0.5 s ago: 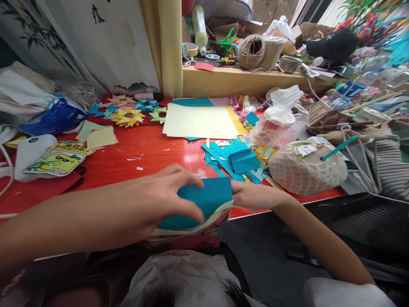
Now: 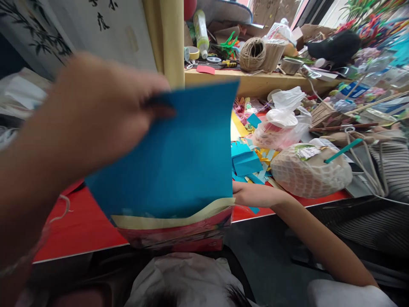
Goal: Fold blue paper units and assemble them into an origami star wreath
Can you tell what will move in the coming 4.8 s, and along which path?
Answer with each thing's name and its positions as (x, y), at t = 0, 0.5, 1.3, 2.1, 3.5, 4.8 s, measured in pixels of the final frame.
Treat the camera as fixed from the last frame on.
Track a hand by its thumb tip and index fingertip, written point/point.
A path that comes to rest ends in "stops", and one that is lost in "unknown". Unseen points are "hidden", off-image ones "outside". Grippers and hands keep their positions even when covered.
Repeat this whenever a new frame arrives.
pack of colored paper in clear plastic sleeve: (176, 232) (178, 228) (191, 247) (181, 249) (190, 249) (187, 244)
blue paper sheet: (176, 155) (206, 105) (197, 129) stops
left hand: (172, 98)/(157, 107) (180, 100)/(177, 101) (180, 241)/(182, 240) (184, 225)/(183, 236) (187, 241)/(189, 236) (166, 241)/(159, 257)
right hand: (225, 203)/(211, 208) (216, 210)/(206, 214) (215, 233)/(204, 237) (212, 242)/(205, 241) (216, 228)/(207, 240) (219, 235)/(215, 235)

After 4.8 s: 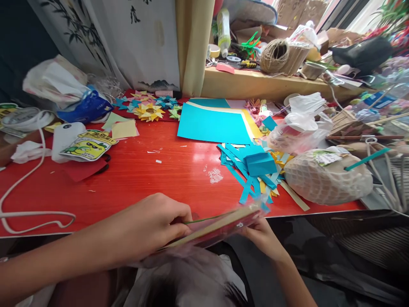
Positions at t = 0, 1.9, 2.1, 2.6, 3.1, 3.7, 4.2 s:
pack of colored paper in clear plastic sleeve: (204, 232) (211, 255) (215, 256) (212, 241) (204, 239) (210, 233) (207, 225)
green paper sheet: hidden (224, 239) (226, 236) (220, 224) (215, 224) (213, 223) hidden
left hand: (188, 226)/(180, 239) (206, 225)/(203, 239) (207, 223)/(205, 235) (208, 223)/(204, 239) (205, 220)/(200, 234) (205, 215)/(201, 227) (203, 217)/(198, 227)
right hand: (235, 227)/(228, 228) (223, 257)/(230, 262) (233, 258)/(232, 265) (231, 245)/(227, 251) (226, 257)/(219, 234) (248, 257)/(223, 240) (225, 238)/(213, 230)

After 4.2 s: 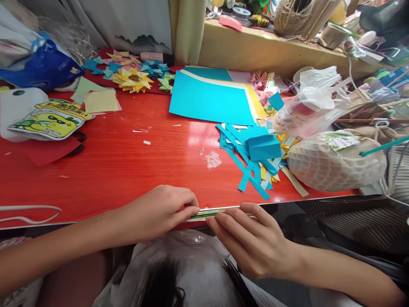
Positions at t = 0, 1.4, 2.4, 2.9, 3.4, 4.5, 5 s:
pack of colored paper in clear plastic sleeve: (203, 217) (195, 221) (212, 222) (214, 222) (215, 222) (206, 220) (197, 200)
green paper sheet: hidden (202, 209) (211, 209) (209, 212) (215, 213) (232, 201) (195, 115)
left hand: (199, 207)/(193, 218) (191, 205)/(193, 212) (189, 218)/(205, 214) (192, 222)/(208, 218) (190, 216)/(204, 214) (154, 205)/(177, 201) (180, 50)/(172, 55)
right hand: (226, 233)/(211, 222) (214, 229)/(206, 223) (228, 207)/(223, 215) (222, 210)/(221, 215) (221, 203)/(219, 209) (241, 220)/(229, 220) (240, 208)/(244, 216)

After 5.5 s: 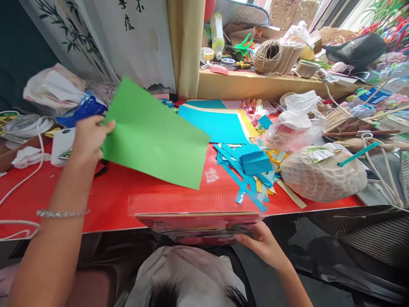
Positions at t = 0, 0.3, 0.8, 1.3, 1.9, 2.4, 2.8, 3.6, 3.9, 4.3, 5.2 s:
pack of colored paper in clear plastic sleeve: (198, 223) (199, 236) (199, 237) (197, 227) (190, 226) (186, 225) (186, 227) stops
green paper sheet: (172, 158) (161, 167) (161, 170) stops
right hand: (235, 233)/(228, 227) (236, 243)/(225, 239) (237, 229)/(224, 226) (234, 221)/(224, 216) (232, 220)/(223, 215) (232, 220)/(223, 219) (233, 221)/(230, 228) (231, 220)/(222, 214) (231, 221)/(222, 215) (233, 221)/(223, 216) (234, 222)/(224, 219)

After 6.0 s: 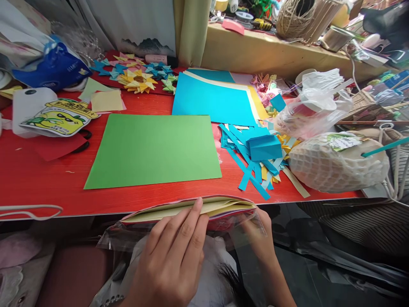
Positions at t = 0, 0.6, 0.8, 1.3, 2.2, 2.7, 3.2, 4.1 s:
right hand: (236, 210)/(231, 215) (236, 210)/(227, 209) (236, 210)/(226, 209) (236, 211)/(225, 205) (235, 209)/(225, 205) (236, 210)/(226, 206) (238, 214)/(227, 206) (237, 213)/(225, 202)

